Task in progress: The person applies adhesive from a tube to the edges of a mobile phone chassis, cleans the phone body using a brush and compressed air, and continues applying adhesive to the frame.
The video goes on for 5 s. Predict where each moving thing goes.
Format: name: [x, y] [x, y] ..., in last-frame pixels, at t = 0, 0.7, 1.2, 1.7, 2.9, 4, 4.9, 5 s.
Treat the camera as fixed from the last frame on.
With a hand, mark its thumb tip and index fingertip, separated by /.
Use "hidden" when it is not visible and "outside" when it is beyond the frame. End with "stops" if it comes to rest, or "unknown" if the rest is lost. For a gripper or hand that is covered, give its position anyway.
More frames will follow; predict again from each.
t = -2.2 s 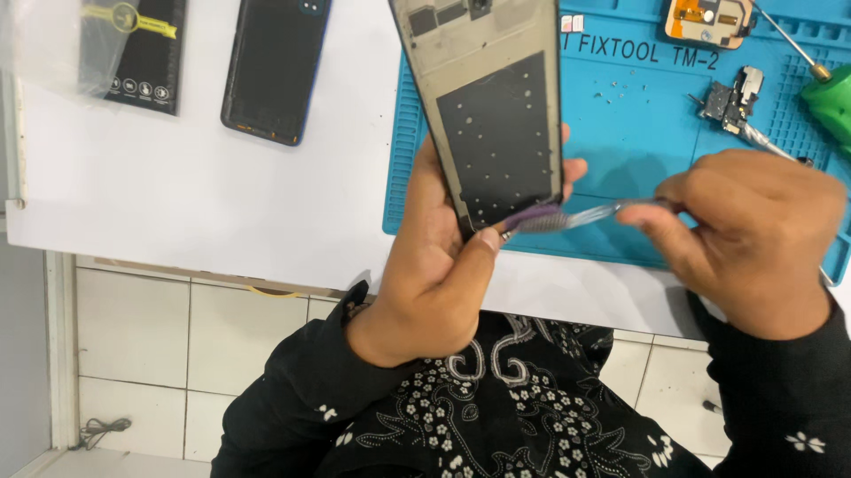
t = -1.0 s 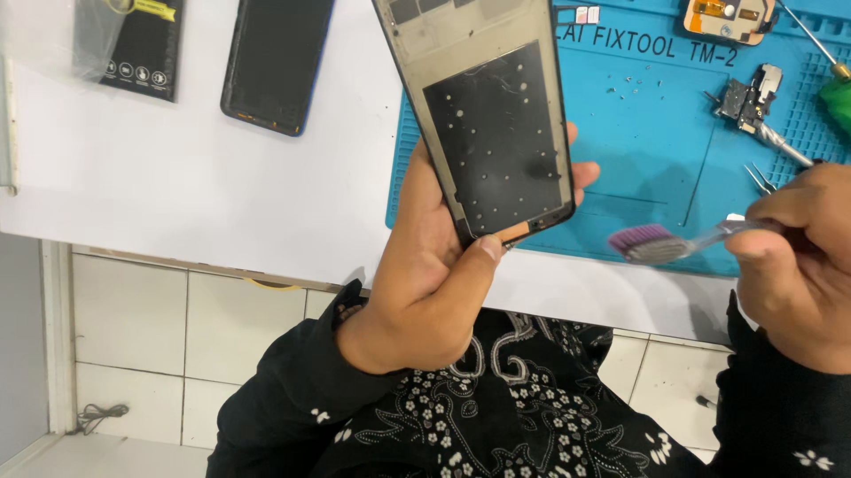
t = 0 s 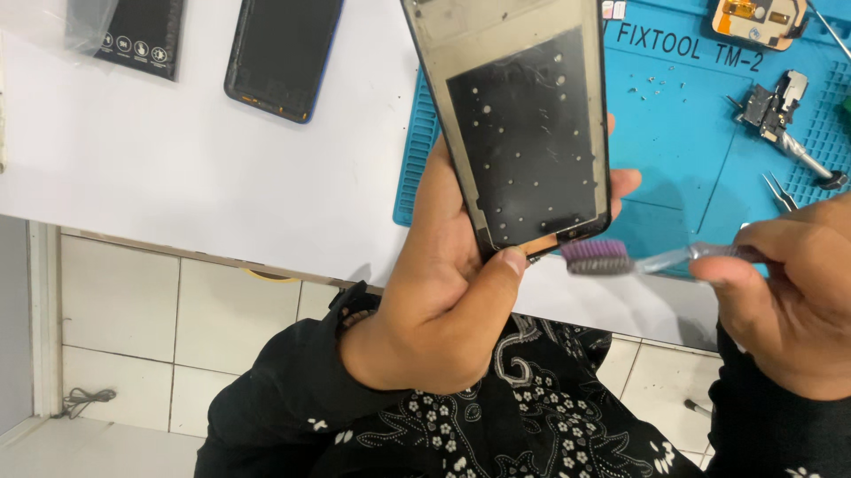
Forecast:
phone chassis frame: [516, 82] [496, 67] [490, 75] [490, 73] [473, 170] [585, 236] [508, 146] [516, 150]
clear toothbrush with purple bristles: [691, 252] [681, 226] [688, 229] [706, 201] [573, 244] [668, 174] [529, 238] [522, 229]
left hand: [520, 242]/[514, 108] [515, 223]/[511, 95] [515, 223]/[506, 93] [510, 223]/[505, 99] [399, 200]/[514, 148] [530, 208]/[628, 215] [411, 183]/[489, 59] [419, 191]/[566, 122]
right hand: [696, 262]/[739, 254] [686, 233]/[731, 241] [691, 236]/[732, 249] [718, 213]/[740, 230] [590, 261]/[596, 280] [698, 182]/[712, 208] [556, 253]/[572, 268] [553, 245]/[568, 260]

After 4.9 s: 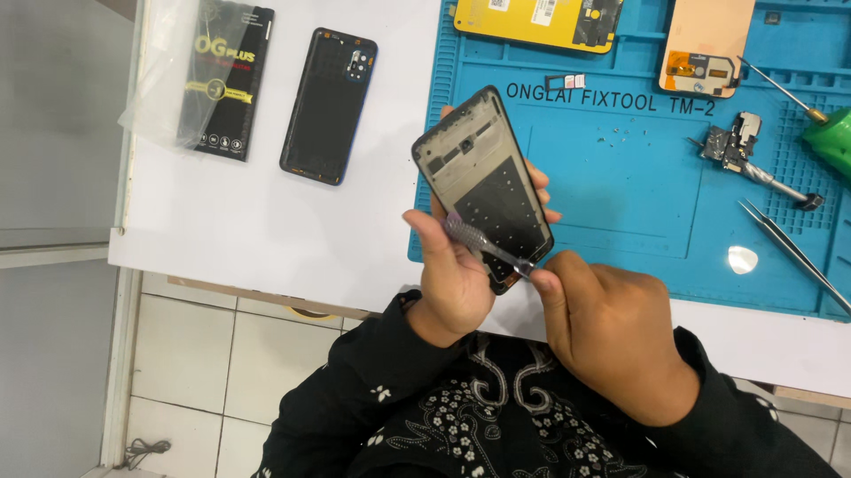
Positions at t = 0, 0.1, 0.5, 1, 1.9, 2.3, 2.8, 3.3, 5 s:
phone chassis frame: [484, 189] [488, 190] [420, 179] [486, 216] [515, 243] [510, 238] [496, 219] [519, 242] [612, 248]
clear toothbrush with purple bristles: [521, 266] [514, 258] [508, 290] [514, 210] [584, 241] [612, 234] [636, 238] [634, 237] hidden
left hand: [408, 218]/[468, 128] [414, 224]/[527, 168] [324, 254]/[434, 135] [411, 283]/[479, 165] [418, 230]/[538, 204] [411, 220]/[532, 191] [398, 201]/[526, 182] [423, 217]/[536, 200] [557, 162]/[615, 237]
right hand: [544, 276]/[562, 291] [539, 269]/[559, 284] [527, 303]/[549, 317] [538, 224]/[574, 250] [605, 248]/[634, 270] [630, 238]/[652, 253] [645, 239]/[670, 255] [660, 231]/[672, 247] [735, 297]/outside

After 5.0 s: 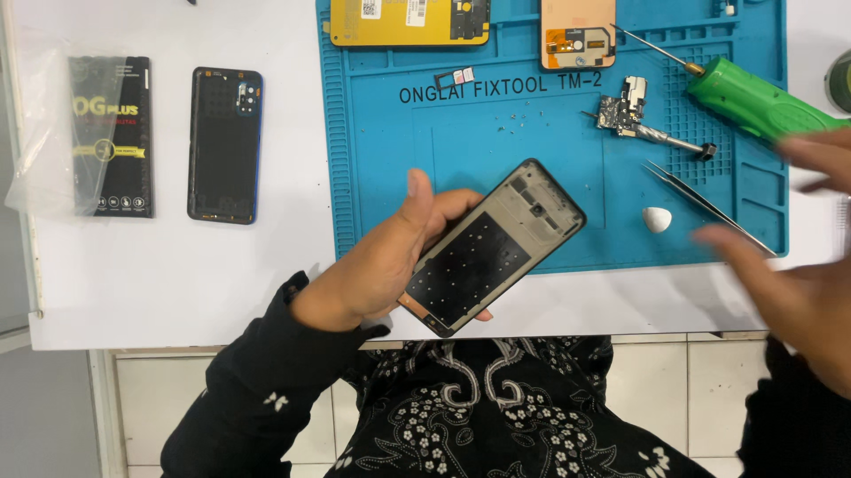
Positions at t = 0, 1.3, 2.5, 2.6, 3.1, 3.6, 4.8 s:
phone chassis frame: [492, 248] [494, 228] stops
yellow adhesive tube: hidden hidden [754, 245] [621, 232] [581, 154] [578, 142] [601, 96]
small white tube cap: hidden hidden [686, 221] [535, 236] [501, 192] [464, 145] [310, 119]
left hand: [418, 175]/[514, 229] [374, 75]/[394, 117] [525, 267]/[541, 204] [543, 252]/[547, 214] [472, 134]/[475, 163] [453, 115]/[449, 165] [446, 288]/[441, 185]
right hand: [641, 264]/[726, 137] [507, 269]/[522, 185] [699, 271]/[693, 215] [604, 266]/[587, 190] [552, 180]/[542, 138] [559, 162]/[550, 130] [596, 109]/[578, 73]

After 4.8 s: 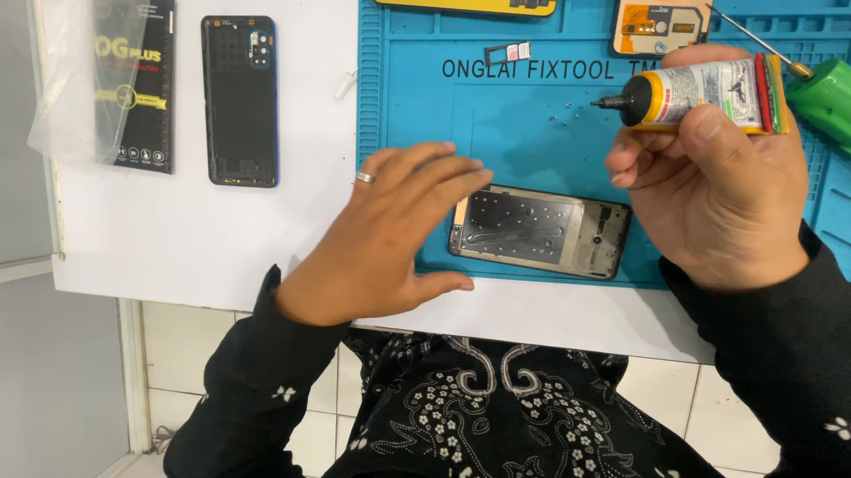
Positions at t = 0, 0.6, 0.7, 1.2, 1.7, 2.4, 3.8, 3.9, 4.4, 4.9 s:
phone chassis frame: [539, 232] [528, 199] [512, 202] [548, 221] [538, 229] [536, 236] [537, 240] stops
yellow adhesive tube: [705, 97] [812, 87] [816, 99] [787, 141] [756, 152] [754, 160] [747, 166] [745, 169] [729, 192] [720, 194]
left hand: [475, 290]/[488, 179] [521, 253]/[526, 89] [495, 176]/[550, 87] [509, 124]/[609, 104] [474, 131]/[591, 127] [476, 145]/[588, 133] [477, 147]/[587, 132] [477, 146]/[585, 136] [484, 154]/[588, 143] [484, 156]/[588, 148]
right hand: [699, 116]/[675, 64] [763, 114]/[787, 44] [745, 126]/[793, 60] [713, 174]/[785, 94] [715, 186]/[762, 110] [707, 189]/[758, 116] [702, 197]/[754, 125] [692, 201]/[750, 133] [654, 213]/[742, 155] [635, 213]/[719, 159]

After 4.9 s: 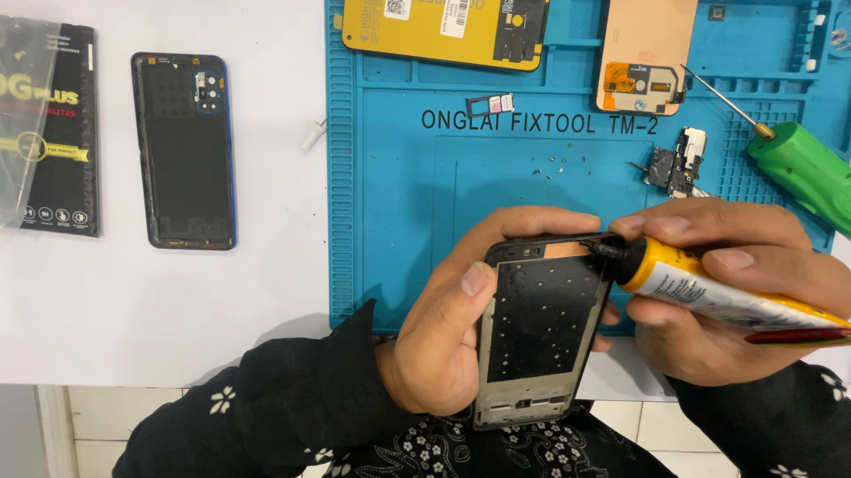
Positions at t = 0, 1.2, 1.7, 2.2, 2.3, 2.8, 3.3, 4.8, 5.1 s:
phone chassis frame: [540, 333] [539, 329] [538, 330] [537, 327] [537, 327] [536, 326] [536, 327] [531, 317] [530, 310]
yellow adhesive tube: [729, 295] [721, 291] [718, 291] [722, 285] [722, 285] [718, 285] [720, 283] [720, 262] [718, 259]
left hand: [490, 263]/[586, 230] [489, 259]/[585, 221] [487, 258]/[582, 221] [484, 253]/[580, 217] [484, 253]/[580, 217] [484, 253]/[580, 217] [482, 253]/[578, 217] [479, 238]/[565, 201] [479, 229]/[559, 197]
right hand: [637, 300]/[729, 262] [643, 285]/[713, 256] [640, 283]/[709, 258] [648, 281]/[716, 257] [650, 278]/[714, 256] [641, 278]/[711, 254] [643, 276]/[715, 248] [653, 253]/[715, 231] [644, 249]/[686, 225]

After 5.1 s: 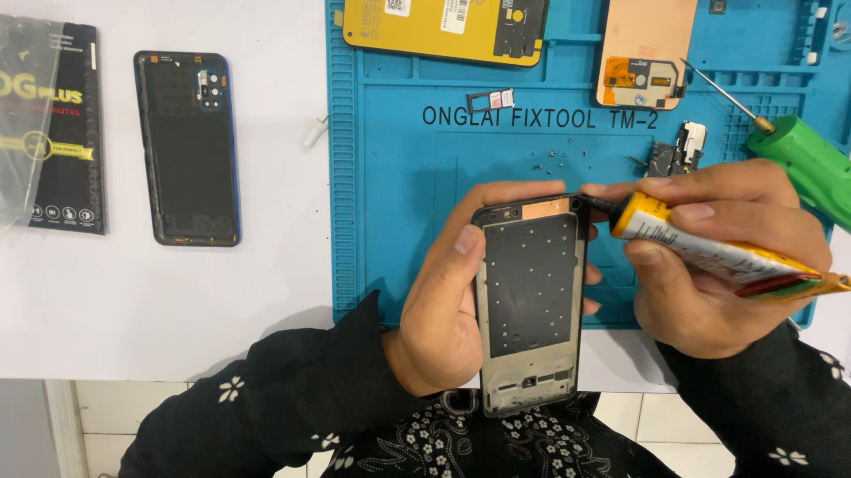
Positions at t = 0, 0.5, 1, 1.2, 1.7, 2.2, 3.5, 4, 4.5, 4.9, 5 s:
phone chassis frame: [531, 305] [519, 284] [462, 323] [461, 320] [461, 307] [460, 308] [464, 311] stops
yellow adhesive tube: [715, 254] [655, 219] [530, 276] [530, 262] [538, 259] [540, 256] [543, 285] [547, 302] [550, 324] [556, 342] [557, 346]
left hand: [480, 226]/[559, 193] [521, 221]/[529, 174] [459, 297]/[446, 228] [453, 291]/[434, 260] [455, 283]/[430, 259] [452, 282]/[431, 256] [454, 283]/[428, 257] [455, 280]/[429, 252] [454, 278]/[425, 239] [456, 273]/[428, 245] [456, 274]/[425, 247]
right hand: [643, 244]/[684, 221] [598, 203]/[628, 185] [502, 275]/[504, 253] [503, 260]/[508, 236] [509, 253]/[521, 233] [511, 252]/[524, 229] [516, 273]/[523, 256] [523, 289]/[528, 272] [527, 310]/[530, 293] [532, 326]/[538, 312] [534, 331]/[541, 316]

